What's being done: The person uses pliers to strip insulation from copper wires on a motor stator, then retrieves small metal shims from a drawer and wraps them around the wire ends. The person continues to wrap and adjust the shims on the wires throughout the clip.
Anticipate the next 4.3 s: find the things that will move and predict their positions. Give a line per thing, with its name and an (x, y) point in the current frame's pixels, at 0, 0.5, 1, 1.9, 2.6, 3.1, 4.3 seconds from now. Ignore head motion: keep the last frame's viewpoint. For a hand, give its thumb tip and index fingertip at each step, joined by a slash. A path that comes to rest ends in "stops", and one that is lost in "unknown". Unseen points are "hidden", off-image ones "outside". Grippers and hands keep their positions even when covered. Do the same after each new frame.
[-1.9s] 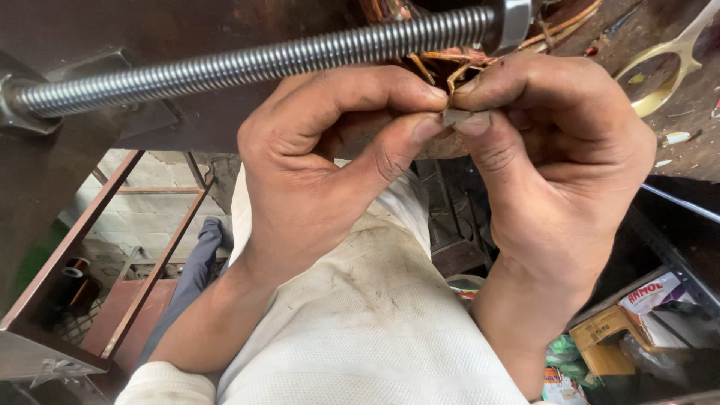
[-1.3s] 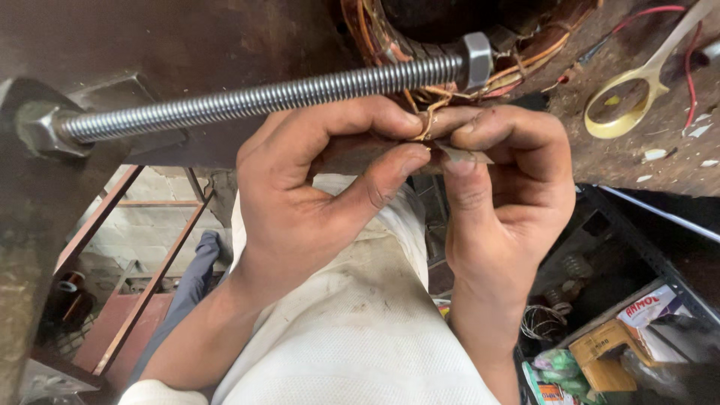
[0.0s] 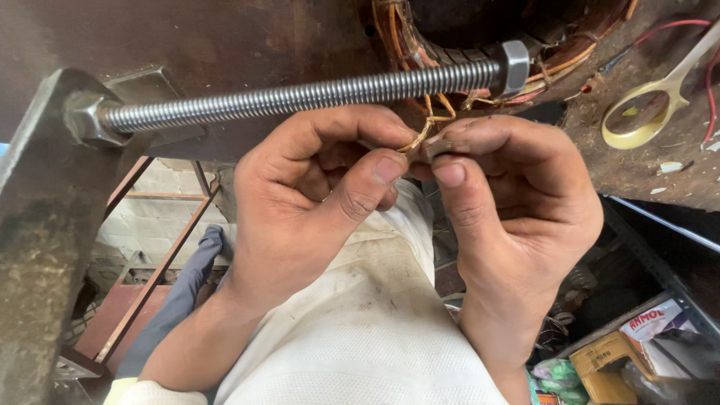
small razor blade: (441, 149) (436, 137) (440, 140) (435, 161) (441, 145) (445, 146) (473, 157)
twisted copper wire lead: (426, 127) (434, 124) (427, 125) (414, 133) (434, 128) (436, 128) (441, 138)
left hand: (388, 166)/(388, 136) (404, 160)/(395, 138) (409, 156)/(401, 140) (397, 172)/(385, 154) (409, 164)/(400, 152) (415, 165)/(401, 148) (426, 168)/(414, 144)
right hand: (446, 149)/(467, 137) (445, 139)/(462, 133) (439, 136)/(460, 116) (435, 161)/(456, 154) (449, 153)/(462, 143) (452, 154)/(466, 144) (473, 145)/(481, 135)

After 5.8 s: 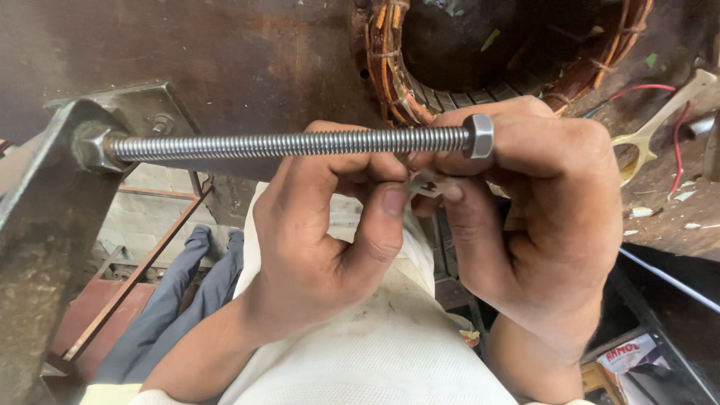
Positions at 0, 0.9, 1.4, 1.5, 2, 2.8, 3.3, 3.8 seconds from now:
small razor blade: (430, 185) (483, 150) (474, 168) (469, 169) (469, 181) (456, 199) (462, 197) (455, 200)
twisted copper wire lead: hidden (436, 166) (453, 163) (453, 166) (446, 174) (440, 173) (448, 173) (439, 169)
left hand: (404, 187)/(383, 165) (405, 173)/(401, 166) (418, 191)/(427, 163) (422, 195)/(429, 166) (415, 207)/(422, 181) (422, 206)/(421, 186) (425, 210)/(427, 184) (423, 203)/(417, 185)
right hand: (451, 161)/(485, 126) (480, 161)/(522, 155) (473, 203)/(477, 186) (472, 200)/(470, 182) (471, 200)/(466, 187) (443, 201)/(463, 199) (458, 201)/(469, 192) (447, 197)/(471, 192)

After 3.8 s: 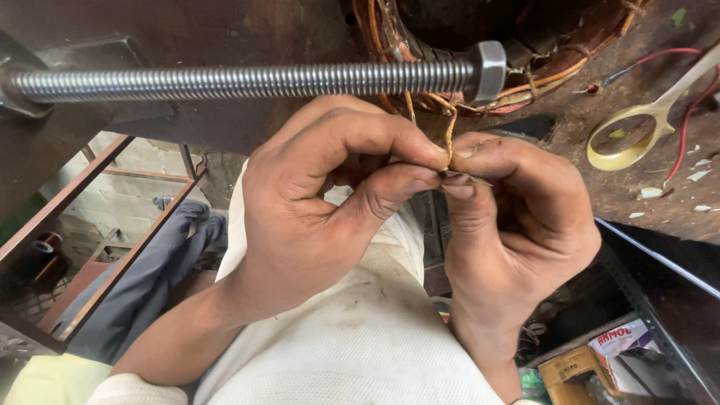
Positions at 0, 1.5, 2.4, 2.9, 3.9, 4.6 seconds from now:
small razor blade: (464, 175) (472, 161) (482, 170) (477, 169) outside hidden
twisted copper wire lead: (449, 137) (458, 133) (464, 140) (461, 134) (452, 157) (475, 215)
left hand: (428, 178)/(421, 157) (435, 172)/(427, 152) (431, 182)/(435, 156) (438, 176)/(433, 156) (418, 190)/(402, 178) (427, 238)/(435, 211)
right hand: (456, 171)/(482, 167) (471, 164)/(492, 164) (476, 175)/(497, 165) (471, 168)/(502, 172) outside outside

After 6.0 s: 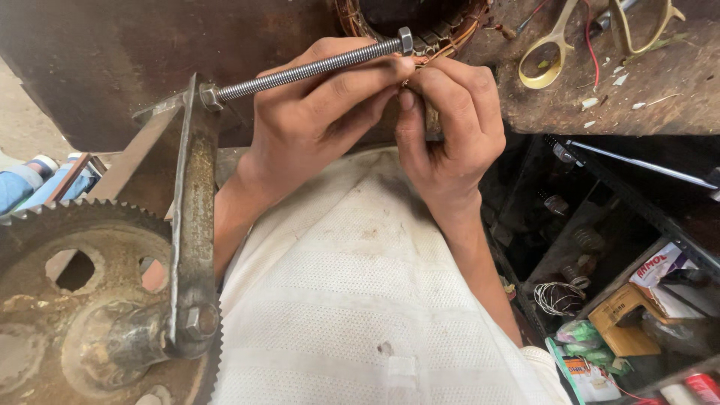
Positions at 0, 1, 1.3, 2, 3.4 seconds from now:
twisted copper wire lead: (407, 77) (394, 73) (391, 78) (377, 75) (374, 65)
left hand: (393, 85)/(392, 64) (379, 95)/(367, 77) (376, 94)/(368, 82) (365, 97)/(349, 67) (356, 81)/(368, 76)
right hand: (405, 73)/(411, 57) (399, 97)/(420, 73) (388, 91)/(406, 80) (379, 99)/(394, 85) (485, 38)/(485, 10)

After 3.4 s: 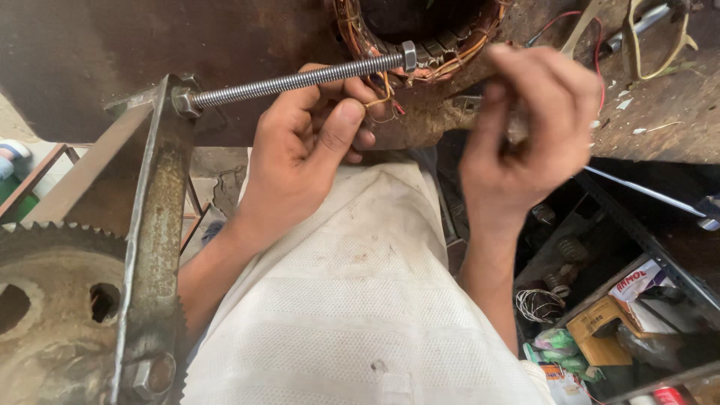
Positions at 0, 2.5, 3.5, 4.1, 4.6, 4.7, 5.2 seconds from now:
small razor blade: hidden hidden (453, 223) (422, 169) (398, 125) (400, 119) (402, 113)
twisted copper wire lead: (378, 101) (371, 126) (371, 126) (371, 126) (384, 117) (387, 114) (387, 108)
left hand: (356, 106)/(369, 99) (356, 170)/(349, 137) (419, 237)/(443, 213) (364, 170)/(348, 138) (370, 135)/(366, 120) (373, 135)/(368, 122) (380, 126)/(368, 117)
right hand: (498, 70)/(502, 44) (578, 25)/(570, 14) (460, 238)/(465, 243) (412, 184)/(421, 160) (395, 132)/(396, 132) (396, 129)/(397, 131) (394, 123)/(398, 125)

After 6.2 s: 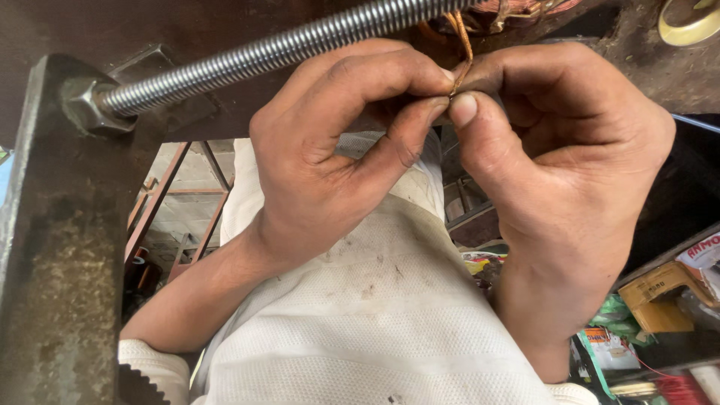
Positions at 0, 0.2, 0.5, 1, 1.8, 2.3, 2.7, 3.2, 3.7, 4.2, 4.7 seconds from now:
small razor blade: (477, 85) (486, 80) (492, 78) (470, 84) (463, 84) (486, 100) (508, 87) (501, 73) (510, 67) (478, 101) (477, 88)
twisted copper wire lead: (464, 73) (469, 74) (469, 74) (462, 70) (457, 66) (458, 70) (456, 76) (448, 79) (455, 74) (450, 71) (464, 73)
left hand: (435, 106)/(424, 89) (442, 107)/(429, 91) (444, 111)/(430, 94) (437, 107)/(428, 88) (424, 104)/(421, 83) (416, 106)/(421, 89) (422, 100)/(412, 81) (429, 92)/(412, 75) (422, 94)/(416, 80) (415, 100)/(422, 95) (429, 113)/(425, 91)
right hand: (466, 101)/(478, 86) (475, 90)/(482, 83) (478, 106)/(481, 99) (463, 89)/(480, 70) (470, 92)/(482, 55) (493, 106)/(493, 91) (524, 103)/(510, 93) (509, 95)/(500, 91) (513, 97)/(508, 90) (469, 133)/(475, 111) (469, 110)/(478, 90)

